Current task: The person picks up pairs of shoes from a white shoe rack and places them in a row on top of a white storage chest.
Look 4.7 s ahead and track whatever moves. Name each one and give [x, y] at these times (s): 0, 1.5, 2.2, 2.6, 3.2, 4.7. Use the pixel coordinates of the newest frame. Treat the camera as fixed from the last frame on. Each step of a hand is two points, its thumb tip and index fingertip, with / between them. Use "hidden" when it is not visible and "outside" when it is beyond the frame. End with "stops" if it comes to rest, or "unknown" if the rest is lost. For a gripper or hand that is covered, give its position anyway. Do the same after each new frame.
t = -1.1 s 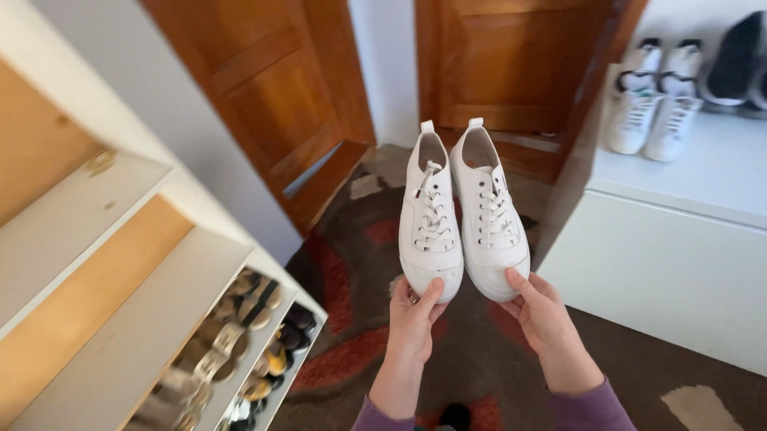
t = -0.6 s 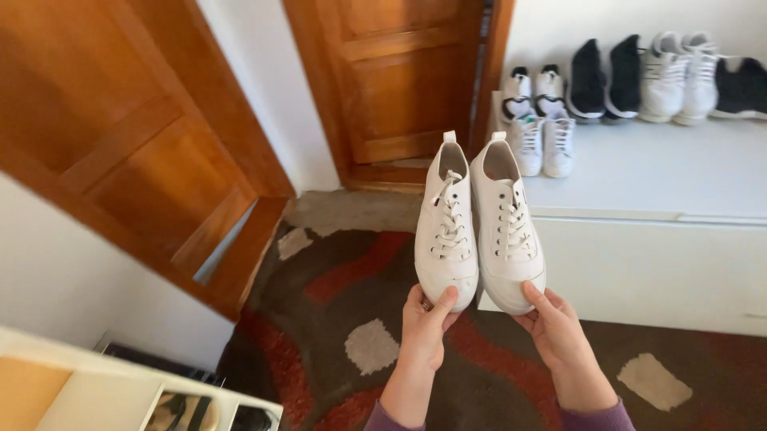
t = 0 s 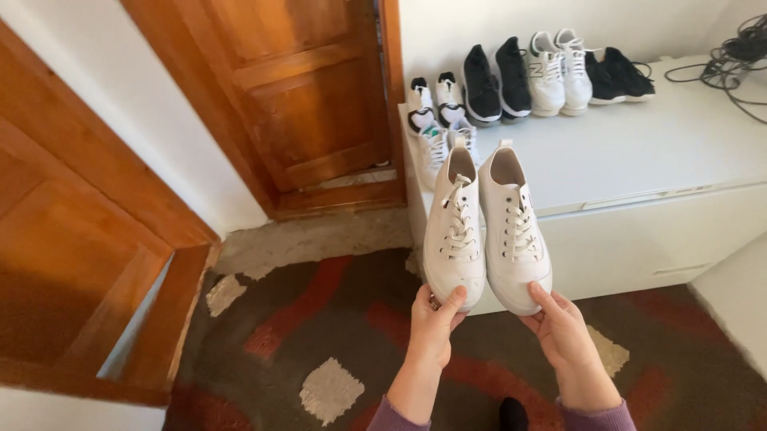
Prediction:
white canvas sneaker: [455, 230] [506, 146] [503, 144] [526, 106] [526, 106] hidden
white canvas sneaker: [514, 231] [538, 148] [533, 150] [536, 132] [536, 132] hidden
left hand: [462, 287]/[450, 278] [511, 176]/[500, 183] [514, 180]/[502, 195] [510, 131]/[491, 115] [506, 151]/[466, 130] [495, 419]/outside
right hand: [534, 284]/[521, 279] [551, 167]/[547, 177] [542, 173]/[552, 188] [536, 121]/[544, 110] [520, 130]/[508, 93] [492, 360]/[432, 297]

